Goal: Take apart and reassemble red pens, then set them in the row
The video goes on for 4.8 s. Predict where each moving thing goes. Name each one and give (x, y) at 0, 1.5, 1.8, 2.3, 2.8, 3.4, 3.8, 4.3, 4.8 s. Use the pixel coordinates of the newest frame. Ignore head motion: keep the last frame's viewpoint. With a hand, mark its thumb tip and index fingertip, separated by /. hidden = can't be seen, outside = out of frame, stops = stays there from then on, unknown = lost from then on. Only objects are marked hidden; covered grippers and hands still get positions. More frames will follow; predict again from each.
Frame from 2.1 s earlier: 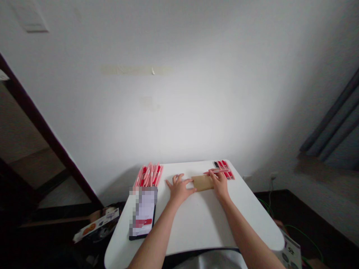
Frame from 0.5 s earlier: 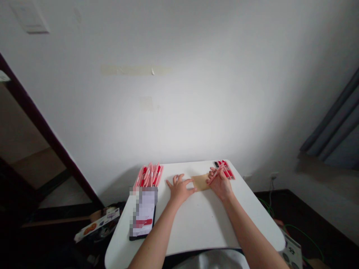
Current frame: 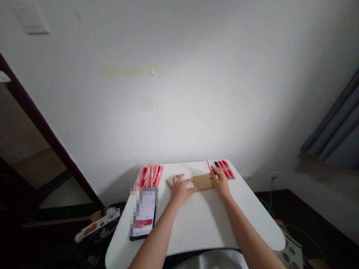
left hand: (196, 190)/(193, 181) (208, 185)/(207, 177) (209, 185)/(208, 179) unknown
right hand: (210, 172)/(210, 168) (218, 176)/(216, 174) (219, 176)/(217, 175) (219, 175)/(218, 176) (220, 176)/(218, 176) (222, 176)/(220, 175) (223, 176)/(220, 175) (220, 175)/(218, 173) (208, 181)/(206, 181)

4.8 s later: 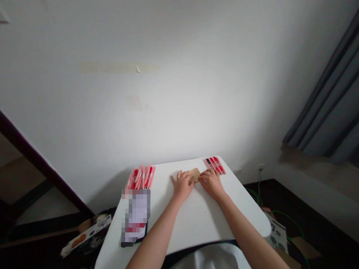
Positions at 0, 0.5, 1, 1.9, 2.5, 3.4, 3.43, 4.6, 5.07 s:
brown cardboard piece: (191, 176) (183, 171) (180, 167) stops
left hand: (193, 182)/(194, 177) (181, 182)/(181, 177) (178, 179)/(178, 173) (176, 180)/(172, 174) (170, 180)/(168, 180) (146, 176)/(147, 174) (145, 176)/(146, 174) (147, 174)/(148, 170) (163, 171)/(164, 171)
right hand: (200, 179)/(198, 179) (193, 177)/(191, 176) (190, 176)/(187, 170) (194, 180)/(191, 176) stops

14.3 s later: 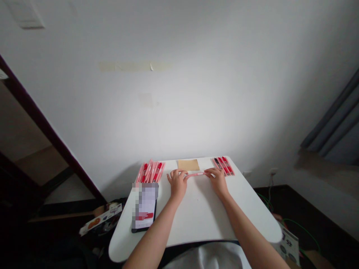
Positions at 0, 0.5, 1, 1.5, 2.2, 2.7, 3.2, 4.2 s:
red pen: (197, 174) (197, 174) (199, 173) (203, 170) (208, 169) stops
pen refill: hidden hidden hidden (188, 172) (188, 170) (181, 170) stops
left hand: (188, 177)/(188, 175) (187, 177)/(188, 176) (184, 175)/(185, 175) (183, 174)/(184, 174) (179, 174)/(179, 174) (177, 175)/(174, 174) (180, 176)/(177, 176) (180, 175)/(177, 176)

